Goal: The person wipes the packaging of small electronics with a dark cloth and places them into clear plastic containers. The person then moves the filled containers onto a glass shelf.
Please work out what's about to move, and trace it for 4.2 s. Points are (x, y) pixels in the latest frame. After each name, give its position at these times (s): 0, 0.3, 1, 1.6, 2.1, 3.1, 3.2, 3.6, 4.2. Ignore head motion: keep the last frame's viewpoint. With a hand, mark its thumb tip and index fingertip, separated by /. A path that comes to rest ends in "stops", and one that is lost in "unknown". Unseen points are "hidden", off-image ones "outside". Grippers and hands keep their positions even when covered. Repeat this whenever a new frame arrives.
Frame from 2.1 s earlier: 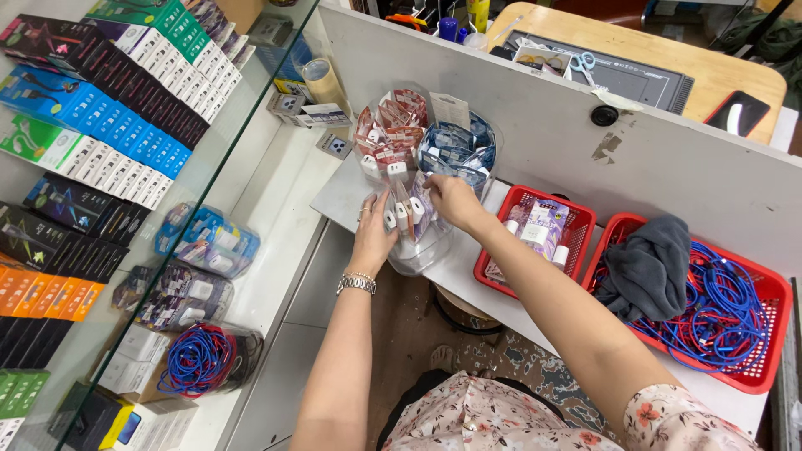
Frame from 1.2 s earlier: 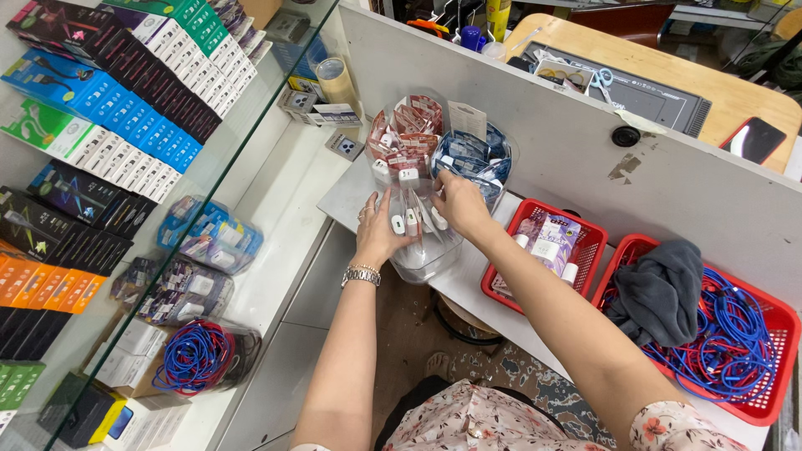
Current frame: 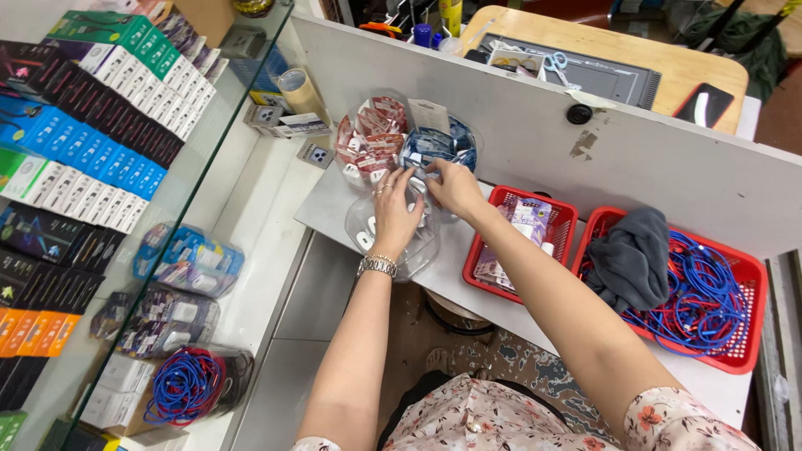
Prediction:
dark grey cloth: (629, 259) (629, 259) (627, 241) (587, 229) (587, 228) (606, 223) (594, 224) (594, 222) (615, 245)
purple charger package: (528, 225) (528, 225) (536, 232) (596, 179) (561, 180) (571, 221) (579, 199) (579, 189) (551, 198)
left hand: (421, 198)/(411, 168) (500, 202)/(501, 190) (516, 244)/(533, 211) (561, 216)/(554, 165) (556, 186)/(556, 179) (556, 212)/(535, 175) (572, 210)/(566, 175) (571, 198)/(554, 164) (557, 211)/(512, 152)
right hand: (427, 181)/(429, 173) (511, 189)/(512, 185) (611, 270)/(643, 229) (588, 226)/(589, 201) (580, 236)/(611, 204) (610, 215)/(588, 211) (612, 209)/(586, 205) (604, 211)/(578, 212) (599, 201)/(627, 184)

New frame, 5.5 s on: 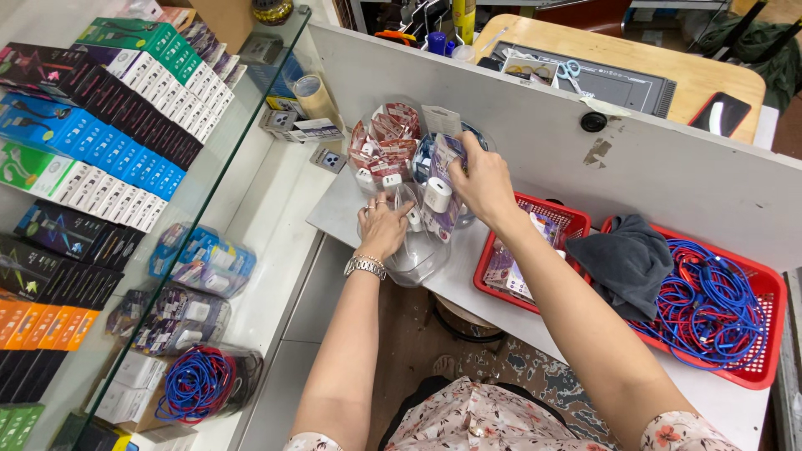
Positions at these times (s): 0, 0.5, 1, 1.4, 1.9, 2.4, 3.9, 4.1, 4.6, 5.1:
dark grey cloth: (624, 264) (624, 264) (624, 264) (624, 264) (624, 264) (624, 264) (648, 262) (627, 248) (589, 232) (615, 216)
purple charger package: (440, 192) (416, 203) (401, 209) (403, 219) (405, 219) (404, 217) (427, 210) stops
purple charger package: hidden hidden hidden (508, 237) (508, 237) (508, 237) (529, 235) (519, 231) (524, 217) (590, 229)
left hand: (404, 219)/(413, 202) (393, 211)/(395, 201) (385, 207)/(380, 191) (381, 198)/(374, 187) (391, 206)/(383, 199) (398, 205)/(377, 191) (534, 233)/(525, 220) (515, 249)/(508, 229) (516, 239)/(505, 235) (550, 245)/(541, 245)
right hand: (456, 160)/(457, 141) (424, 177)/(426, 162) (411, 197)/(408, 175) (411, 207)/(406, 193) (415, 207)/(417, 192) (412, 209)/(410, 198) (586, 242)/(619, 207) (603, 277)/(626, 238) (598, 229)/(610, 215) (619, 200)/(613, 196)

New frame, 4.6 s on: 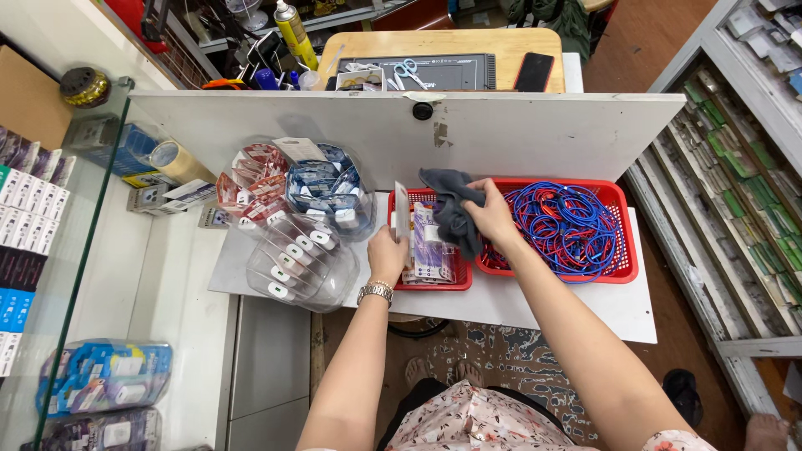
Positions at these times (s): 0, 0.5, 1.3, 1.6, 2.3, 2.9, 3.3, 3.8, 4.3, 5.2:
dark grey cloth: (452, 209) (470, 187) (418, 178) (444, 176) (393, 204) (477, 216) stops
purple charger package: (401, 215) (444, 208) (424, 238) (419, 218) (366, 183) (400, 227) (280, 252) (227, 289) (245, 303) (288, 298)
left hand: (405, 236)/(395, 236) (425, 233)/(417, 236) (402, 191)/(429, 189) (397, 197)/(420, 193) (363, 194)/(392, 186) (409, 231)/(397, 208) (216, 265)/(238, 250) (210, 295)/(241, 276) (218, 291)/(250, 278) (277, 237)/(297, 234)
right hand: (460, 204)/(466, 188) (465, 173)/(464, 170) (414, 193)/(421, 173) (441, 170)/(457, 154) (401, 239)/(400, 215) (418, 190)/(423, 168) (294, 222)/(302, 209) (239, 259)/(244, 243) (251, 285)/(245, 270) (314, 239)/(317, 236)

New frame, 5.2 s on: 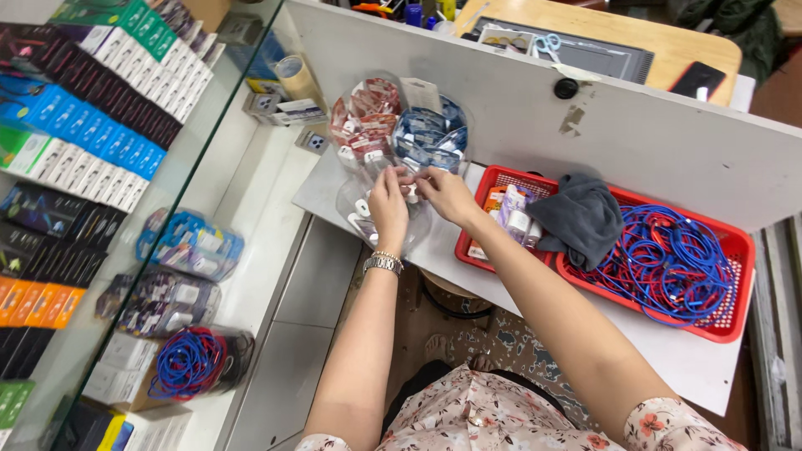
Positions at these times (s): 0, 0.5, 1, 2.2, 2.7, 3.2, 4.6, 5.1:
dark grey cloth: (579, 219) (576, 214) (584, 217) (534, 180) (542, 179) (567, 199) (564, 209) (564, 209)
purple charger package: (515, 215) (522, 230) (529, 223) (521, 135) (523, 137) (514, 169) (379, 205) (384, 229)
left hand: (391, 169)/(406, 173) (510, 206)/(503, 208) (520, 217)/(517, 212) (523, 150)/(516, 139) (511, 138)/(536, 144) (519, 168)/(510, 145) (368, 220)/(373, 222) (365, 215)/(365, 214)
right hand: (420, 183)/(420, 182) (558, 230)/(588, 191) (603, 224)/(618, 205) (548, 198)/(549, 175) (548, 198)/(549, 188) (563, 206)/(580, 183) (388, 194)/(389, 183) (389, 220)/(396, 218)

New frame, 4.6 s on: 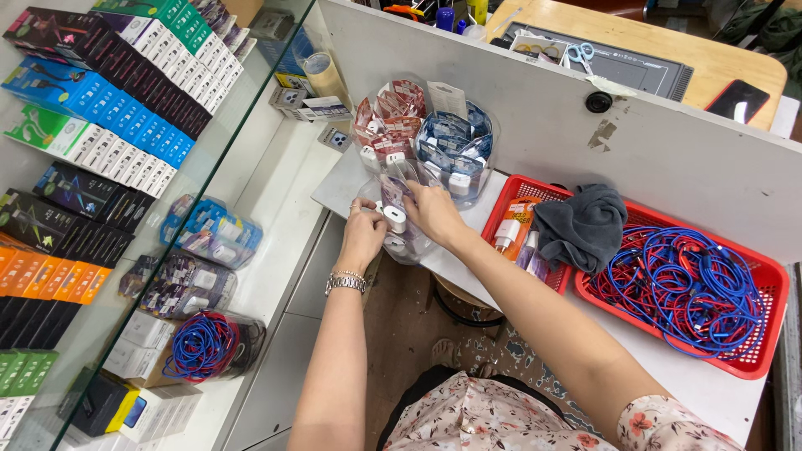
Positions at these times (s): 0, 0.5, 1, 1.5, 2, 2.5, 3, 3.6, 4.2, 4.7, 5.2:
dark grey cloth: (581, 227) (581, 227) (581, 227) (594, 227) (623, 212) (612, 198) (560, 195) (579, 201) (550, 195) (607, 238) (613, 244)
purple charger package: (395, 210) (397, 234) (417, 234) (439, 234) stops
purple charger package: (531, 251) (531, 251) (531, 251) (531, 251) (550, 246) (572, 220) (542, 156) (572, 164) (540, 183) (549, 189) (488, 169)
left hand: (382, 223)/(387, 225) (380, 218)/(380, 216) (447, 192)/(450, 191) (544, 231)/(542, 223) (546, 247)/(543, 231) (554, 231)/(559, 217) (538, 186)/(543, 167) (572, 180)/(567, 165) (543, 165)/(549, 154) (569, 200)/(541, 162) (441, 186)/(424, 179)
right hand: (405, 199)/(406, 188) (403, 224)/(410, 222) (477, 175)/(475, 176) (590, 258)/(604, 227) (645, 228)/(645, 203) (613, 202)/(632, 190) (563, 222)/(577, 195) (581, 200)/(575, 192) (553, 214)/(564, 201) (589, 230)/(612, 222) (510, 155)/(513, 141)

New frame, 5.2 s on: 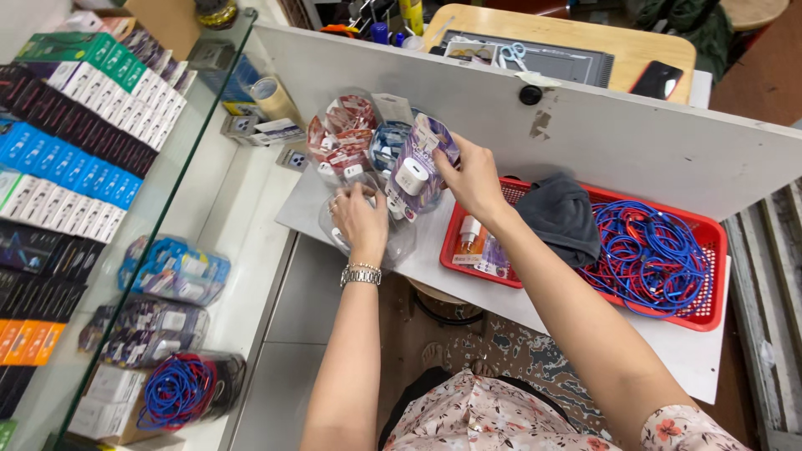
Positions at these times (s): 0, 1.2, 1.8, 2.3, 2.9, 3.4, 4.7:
dark grey cloth: (559, 218) (559, 218) (559, 218) (557, 212) (507, 182) (571, 185) (561, 170)
purple charger package: (417, 167) (376, 238) (394, 230) (411, 223) stops
orange charger package: (471, 238) (471, 238) (471, 238) (486, 207) (488, 211) (519, 181) (509, 174)
left hand: (384, 190)/(368, 185) (371, 229)/(331, 206) (436, 188)/(433, 176) (500, 234)/(480, 205) (486, 190)/(491, 177) (493, 187)/(500, 173) (500, 179)/(504, 163)
right hand: (435, 150)/(437, 137) (374, 219)/(385, 218) (467, 172)/(465, 172) (538, 250)/(551, 206) (506, 192)/(517, 167) (577, 174)/(561, 170) (549, 168)/(566, 151)

